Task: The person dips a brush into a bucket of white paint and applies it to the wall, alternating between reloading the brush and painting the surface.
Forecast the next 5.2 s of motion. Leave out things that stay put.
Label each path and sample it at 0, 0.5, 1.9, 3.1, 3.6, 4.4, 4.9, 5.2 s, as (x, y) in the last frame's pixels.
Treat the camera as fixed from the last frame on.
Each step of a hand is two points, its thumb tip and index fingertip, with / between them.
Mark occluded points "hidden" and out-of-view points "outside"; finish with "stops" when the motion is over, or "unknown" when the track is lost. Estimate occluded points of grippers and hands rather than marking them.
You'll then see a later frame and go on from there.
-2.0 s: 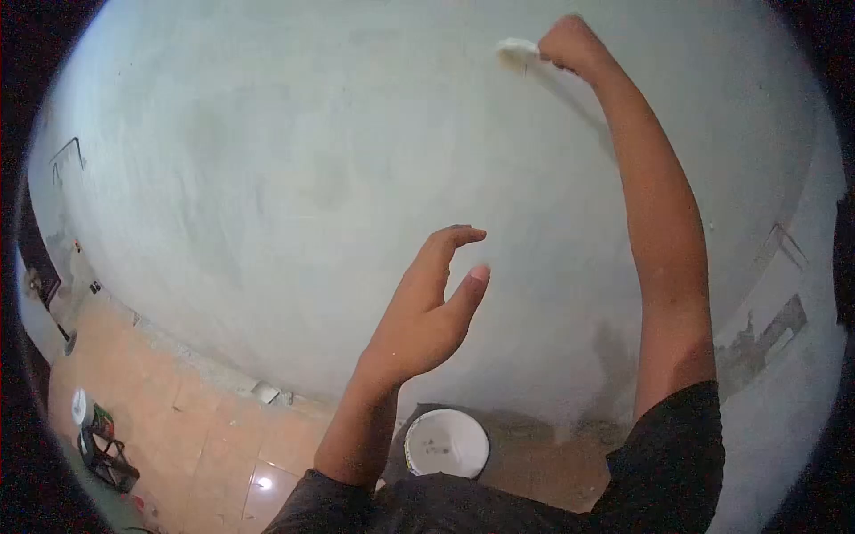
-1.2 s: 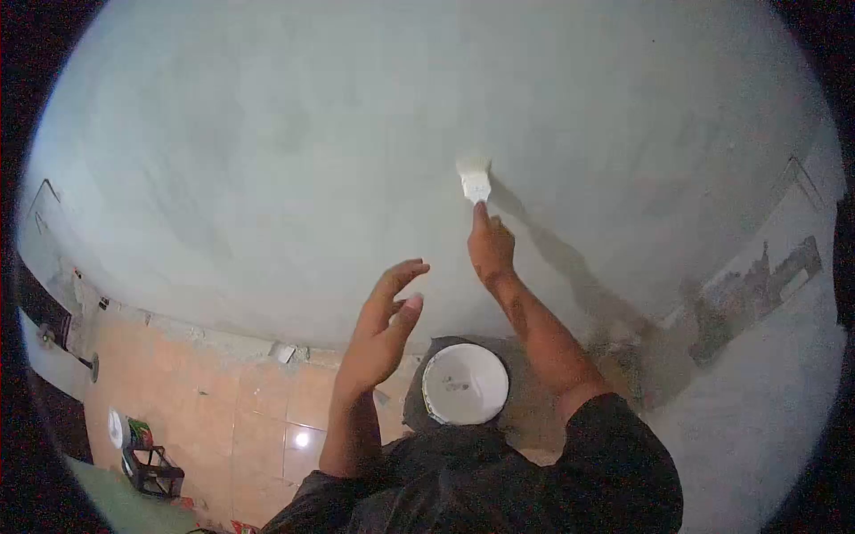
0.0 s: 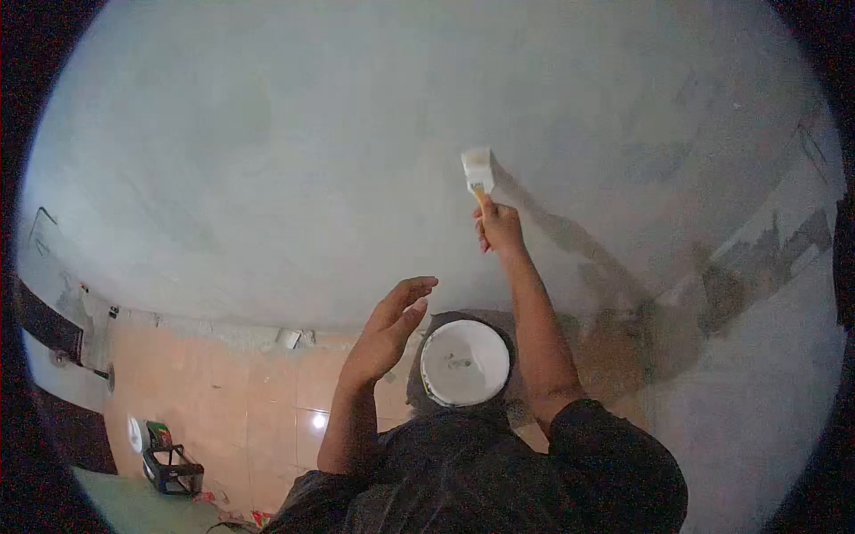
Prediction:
paintbrush with yellow handle: (480, 183) (455, 244) (470, 124) (546, 74) (499, 229) (500, 81) (494, 189) (551, 4)
right hand: (487, 193)/(478, 214) (458, 240)/(453, 261) (473, 115)/(468, 141) (548, 87)/(542, 116) (500, 250)/(504, 244) (504, 107)/(507, 118) (495, 194)/(496, 215) (564, 27)/(550, 59)

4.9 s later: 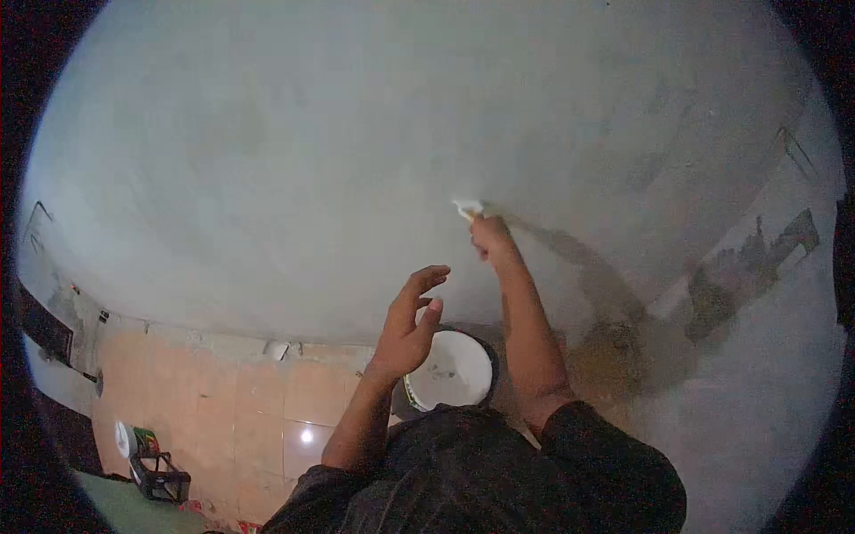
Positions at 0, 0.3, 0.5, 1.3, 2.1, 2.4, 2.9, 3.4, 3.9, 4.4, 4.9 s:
paintbrush with yellow handle: (470, 212) (519, 52) (507, 111) (458, 106) (422, 256) (407, 146) (436, 298) (424, 367) (430, 365) (413, 375) (515, 338)
white paint bucket with yellow handle: (449, 372) (449, 372) (449, 372) (449, 372) (449, 372) (449, 372) (449, 372) (449, 372) (449, 372) (446, 369) (492, 372)
left hand: (441, 298)/(444, 270) (456, 293)/(460, 266) (463, 286)/(467, 259) (445, 303)/(447, 276) (410, 303)/(413, 281) (399, 311)/(402, 286) (393, 307)/(399, 289) (387, 300)/(391, 290) (377, 301)/(381, 296) (392, 309)/(395, 302) (437, 343)/(435, 339)
right hand: (471, 216)/(472, 236) (528, 74)/(516, 101) (511, 129)/(505, 148) (468, 114)/(458, 144) (422, 264)/(421, 271) (417, 155)/(410, 172) (436, 303)/(444, 313) (412, 390)/(431, 378) (420, 399)/(436, 381) (424, 395)/(429, 392) (510, 362)/(517, 361)

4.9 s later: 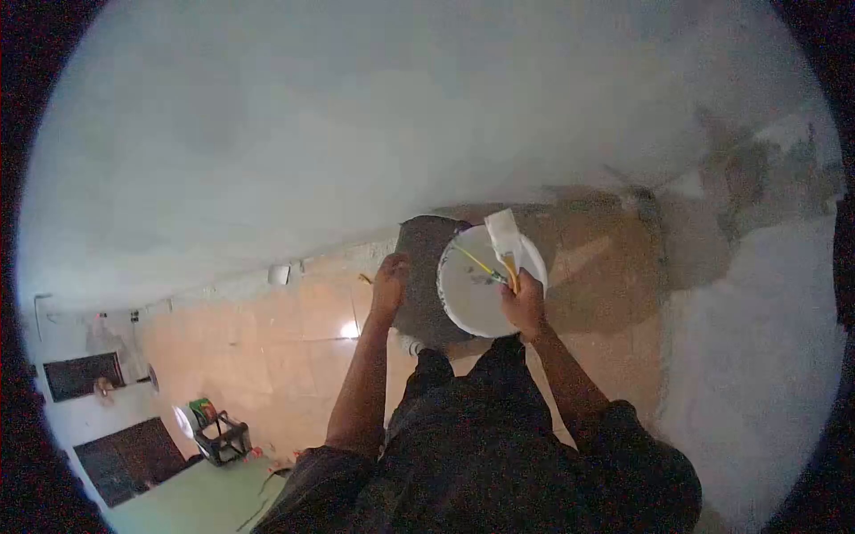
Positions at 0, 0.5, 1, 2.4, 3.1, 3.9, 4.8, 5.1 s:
paintbrush with yellow handle: (508, 250) (545, 281) (552, 285) (589, 283) (522, 283) (588, 266) (554, 247) (562, 235)
white paint bucket with yellow handle: (490, 280) (527, 292) (514, 295) (532, 304) (524, 302) (465, 282) (450, 258) (454, 253)
dark padded rolling stool: (433, 280) (432, 284) (425, 298) (458, 338) (592, 349) stops
left hand: (404, 267)/(405, 258) (452, 250)/(451, 236) (449, 266)/(445, 246) (458, 344)/(470, 329) (524, 308)/(526, 299) (462, 280)/(462, 278) (446, 255)/(442, 250) (457, 249)/(454, 246)
right hand: (502, 285)/(511, 283) (532, 300)/(540, 299) (530, 301)/(537, 302) (567, 313)/(579, 318) (533, 301)/(540, 294) (588, 290)/(597, 284) (564, 266)/(571, 260) (570, 255)/(576, 251)

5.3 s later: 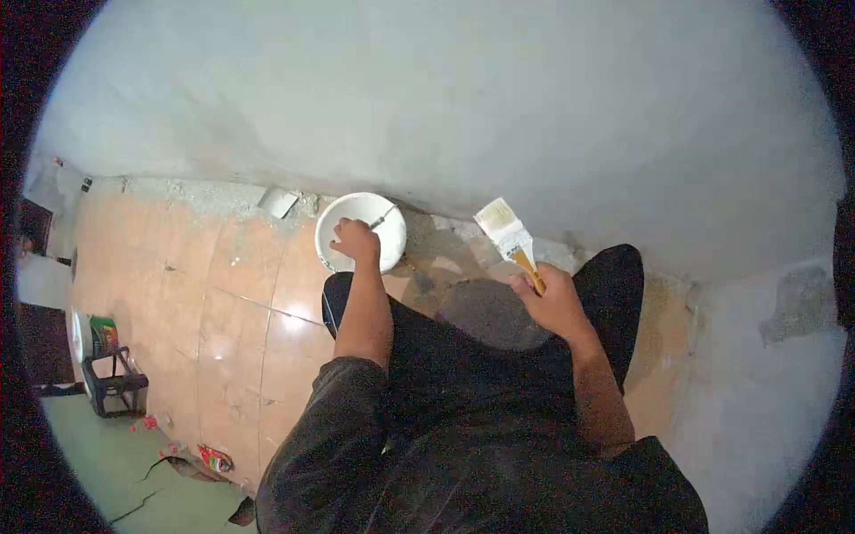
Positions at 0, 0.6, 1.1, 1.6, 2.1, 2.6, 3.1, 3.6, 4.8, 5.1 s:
paintbrush with yellow handle: (514, 244) (477, 305) (370, 286) (403, 321) (385, 281) (314, 302) (338, 293) (357, 288) (330, 332) (298, 311)
white paint bucket with yellow handle: (361, 236) (324, 303) (293, 311) stops
left hand: (364, 233)/(363, 228) (368, 352)/(365, 327) (290, 369)/(281, 361) (255, 394)/(255, 385) (257, 322)/(257, 324) (229, 333)/(231, 334) (213, 282)/(215, 269) (202, 285)/(204, 267) (173, 256)/(174, 245) (149, 245)/(149, 225)
right hand: (512, 283)/(530, 289) (490, 346)/(486, 357) (373, 311)/(383, 318) (378, 357)/(399, 340) (369, 323)/(387, 318) (321, 332)/(344, 326) (353, 313)/(356, 309) (360, 311)/(363, 303) (348, 334)/(350, 335) (324, 318)/(320, 320)

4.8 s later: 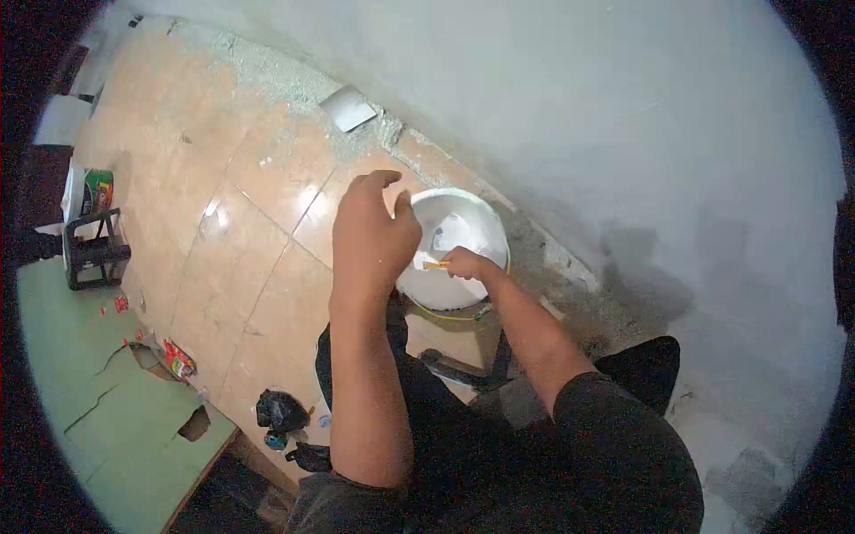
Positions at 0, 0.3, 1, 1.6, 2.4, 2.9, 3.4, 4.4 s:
paintbrush with yellow handle: (429, 263) (433, 248) (654, 300) (666, 285) (717, 295) (712, 276) (737, 303) (684, 287)
left hand: (399, 195)/(392, 177) (371, 173)/(377, 148) (477, 185)/(488, 180) (524, 265)/(532, 260) (656, 345)/(666, 342) (631, 343)/(638, 340) (648, 364)/(660, 360) (652, 387)/(665, 381)
right hand: (449, 271)/(446, 271) (461, 264)/(450, 261) (636, 352)/(636, 334) (649, 302)/(649, 293) (718, 301)/(701, 303) (704, 282)/(686, 285) (738, 305)/(725, 312) (684, 289)/(666, 301)

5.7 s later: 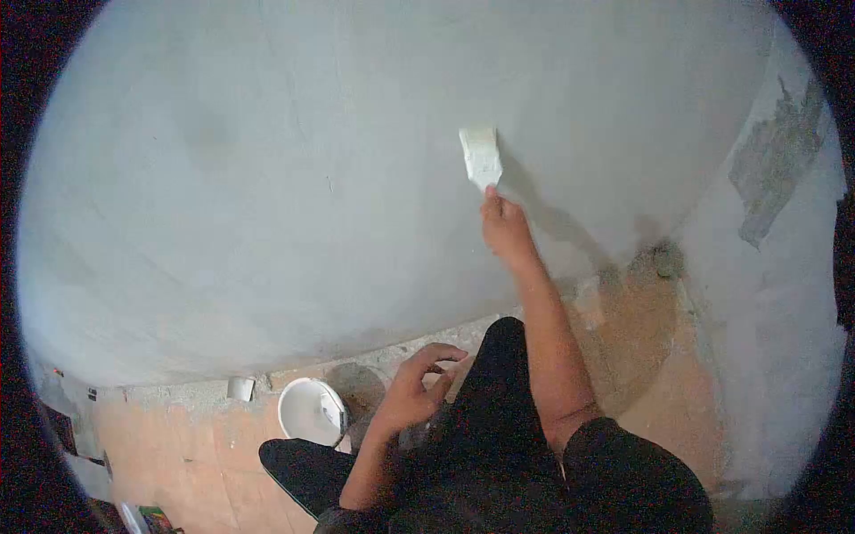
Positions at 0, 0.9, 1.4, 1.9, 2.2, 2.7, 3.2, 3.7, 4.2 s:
paintbrush with yellow handle: (485, 172) (479, 192) (453, 234) (431, 205) (437, 292) (411, 132) (413, 300) (419, 309) (407, 277)
left hand: (453, 371)/(464, 356) (458, 369)/(466, 350) (451, 374)/(461, 357) (436, 379)/(445, 362) (428, 390)/(438, 371) (418, 389)/(427, 372) (399, 348)/(426, 347) (416, 343)/(429, 338) (426, 315)/(428, 311)
right hand: (491, 190)/(487, 215) (484, 210)/(481, 243) (457, 239)/(460, 266) (429, 226)/(436, 240) (434, 304)/(441, 313) (419, 148)/(416, 192) (416, 315)/(405, 336) (429, 322)/(413, 336) (512, 289)/(469, 324)

